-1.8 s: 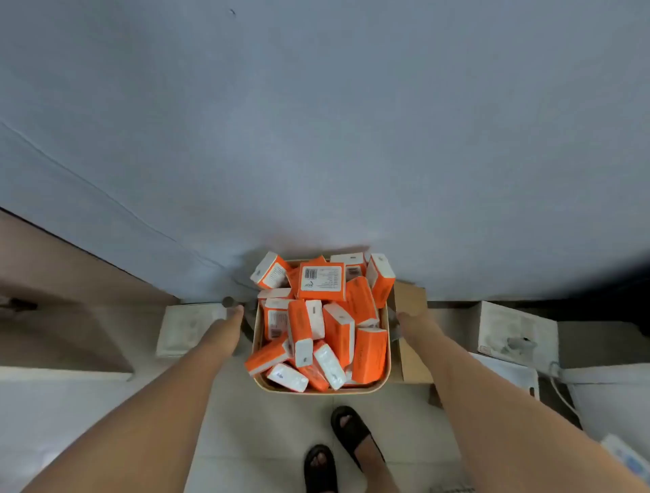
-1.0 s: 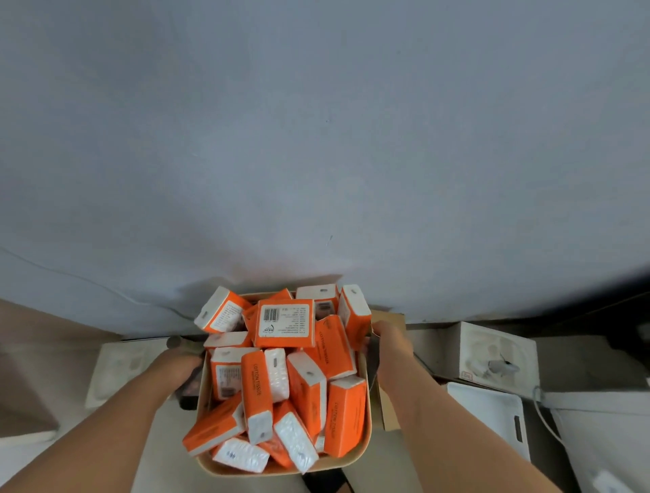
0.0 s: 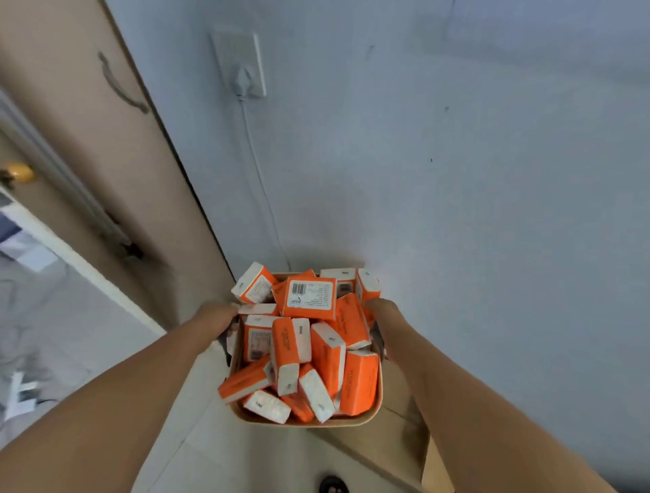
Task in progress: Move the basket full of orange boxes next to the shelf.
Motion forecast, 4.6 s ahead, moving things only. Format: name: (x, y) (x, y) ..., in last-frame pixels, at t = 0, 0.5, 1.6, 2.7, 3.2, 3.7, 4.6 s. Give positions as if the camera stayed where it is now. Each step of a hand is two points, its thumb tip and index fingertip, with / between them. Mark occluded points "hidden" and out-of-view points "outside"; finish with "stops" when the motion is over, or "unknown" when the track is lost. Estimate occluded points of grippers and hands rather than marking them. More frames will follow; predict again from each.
beige basket with handles: (307, 351) (142, 389) outside hidden hidden hidden hidden
left hand: (239, 312)/(237, 320) (15, 412)/(0, 387) unknown
right hand: (353, 302)/(354, 306) (171, 314)/(172, 311) outside unknown

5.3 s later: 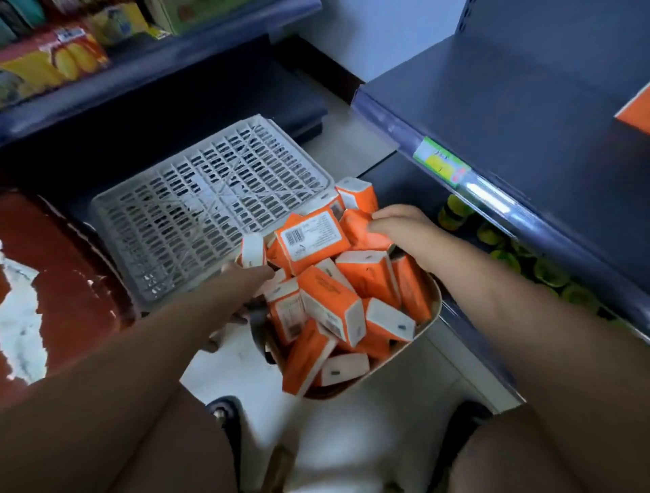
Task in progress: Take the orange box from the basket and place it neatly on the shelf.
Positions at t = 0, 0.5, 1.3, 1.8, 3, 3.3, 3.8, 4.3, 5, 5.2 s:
beige basket with handles: (343, 300) (332, 284) stops
orange tissue pack: (312, 239) (326, 243) (407, 171) outside outside outside outside stops
orange tissue pack: (363, 230) (369, 245) (489, 219) outside outside outside outside outside outside outside
orange tissue pack: (367, 274) (367, 274) (367, 274) (367, 274) (367, 274) (367, 274) (367, 274) (367, 274) (367, 274) (360, 259)
left hand: (270, 276)/(255, 283) (321, 251)/(306, 222) (382, 208)/(374, 164) (634, 202)/(649, 137) outside outside outside/(642, 93) outside/(638, 76) (356, 223)/(333, 193) (347, 241)/(349, 223)
right hand: (364, 228)/(368, 221) (380, 241)/(389, 246) (505, 217)/(497, 204) outside outside outside outside outside (370, 234)/(383, 217) (361, 260)/(385, 247)

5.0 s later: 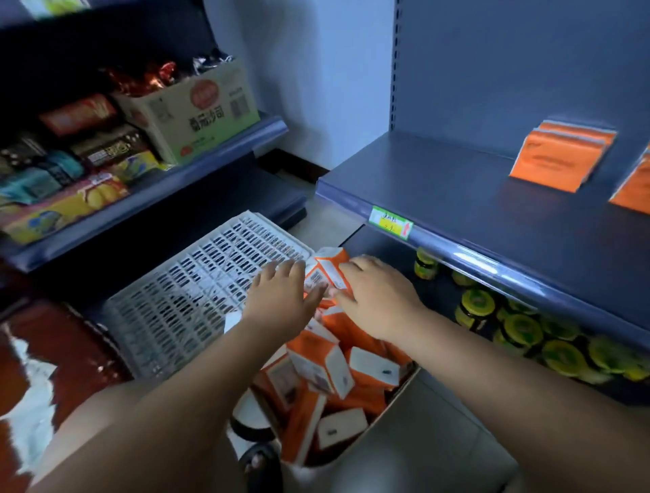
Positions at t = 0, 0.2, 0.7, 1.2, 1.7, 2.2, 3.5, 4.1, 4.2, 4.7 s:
orange tissue pack: (320, 362) (320, 362) (320, 355) (331, 268) (414, 222) (636, 229) outside outside outside outside
orange tissue pack: (350, 327) (342, 318) (349, 296) (407, 232) (463, 236) (645, 220) outside outside outside outside
left hand: (322, 282)/(303, 262) (318, 299)/(321, 284) (311, 355)/(320, 332) (310, 275)/(325, 251) (395, 211)/(388, 208) (610, 215)/(594, 194) outside outside outside outside
right hand: (334, 289)/(346, 275) (333, 314)/(356, 300) (347, 289)/(363, 287) (423, 209)/(422, 217) (505, 211)/(496, 213) outside outside outside outside outside

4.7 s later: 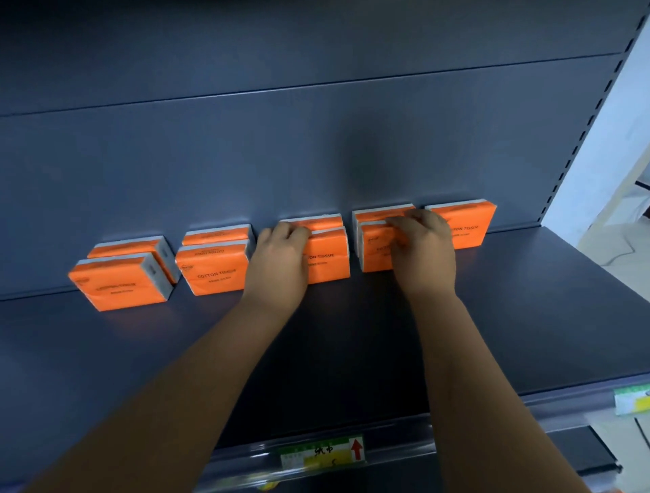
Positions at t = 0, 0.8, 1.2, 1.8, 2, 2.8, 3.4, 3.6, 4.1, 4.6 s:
orange tissue pack: outside outside outside outside outside outside (155, 404) (238, 358) (374, 265) (412, 257)
orange tissue pack: outside outside outside outside outside (46, 393) (302, 295) (371, 302) (473, 277) (507, 235)
left hand: (295, 260)/(302, 239) outside outside outside outside outside (117, 400)/(116, 357) (211, 336)/(197, 302) (340, 236)/(353, 230) (400, 233)/(398, 213)
right hand: (410, 250)/(395, 221) outside outside outside outside (58, 433)/(96, 369) (308, 295)/(343, 271) (376, 291)/(405, 282) (475, 271)/(495, 259) (515, 237)/(515, 216)

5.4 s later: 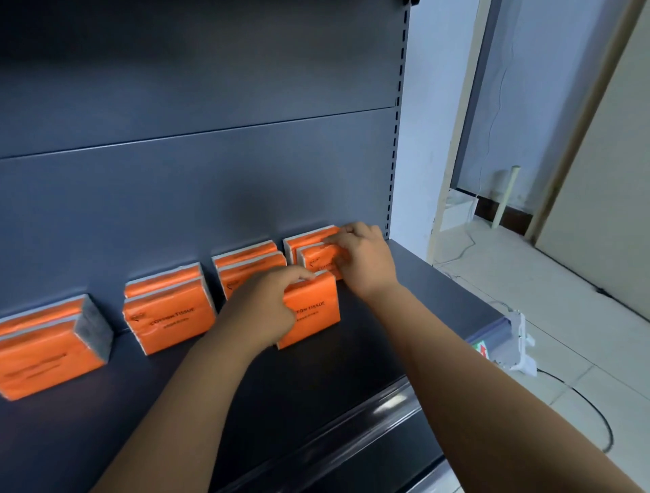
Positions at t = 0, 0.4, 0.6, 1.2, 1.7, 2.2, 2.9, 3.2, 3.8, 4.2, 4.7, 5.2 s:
orange tissue pack: (308, 308) (319, 287) (325, 283) (335, 276) (337, 271) (342, 271) stops
left hand: (280, 313)/(317, 271) (296, 292)/(312, 259) (299, 285)/(309, 252) (313, 288)/(318, 273) (330, 293)/(325, 268) (176, 364)/(129, 319) unknown
right hand: (345, 259)/(328, 241) (345, 253)/(344, 233) (348, 245)/(343, 237) (367, 254)/(371, 276) (347, 287)/(349, 286) (210, 316)/(230, 268) unknown

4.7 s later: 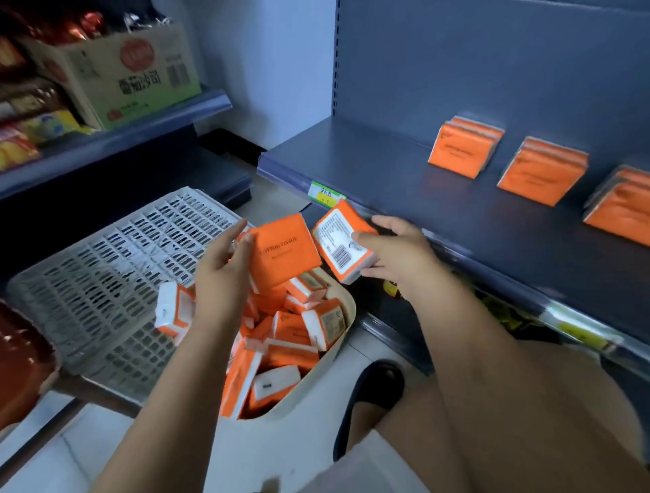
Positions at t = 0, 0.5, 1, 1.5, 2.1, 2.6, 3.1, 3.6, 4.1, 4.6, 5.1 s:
orange tissue pack: (345, 241) (536, 210) outside outside outside outside outside outside outside outside outside
orange tissue pack: (281, 251) (443, 212) (644, 184) outside outside outside outside outside outside outside outside
left hand: (249, 233)/(248, 220) (431, 222)/(415, 198) (614, 204)/(619, 159) (638, 211)/outside (628, 237)/outside (616, 235)/(648, 212) (616, 224)/(649, 205) (610, 216)/(646, 198) (618, 222)/(641, 196) (622, 221)/(644, 194) (637, 219)/outside
right hand: (353, 236)/(368, 220) (534, 225)/(537, 211) outside outside outside outside outside outside outside outside outside

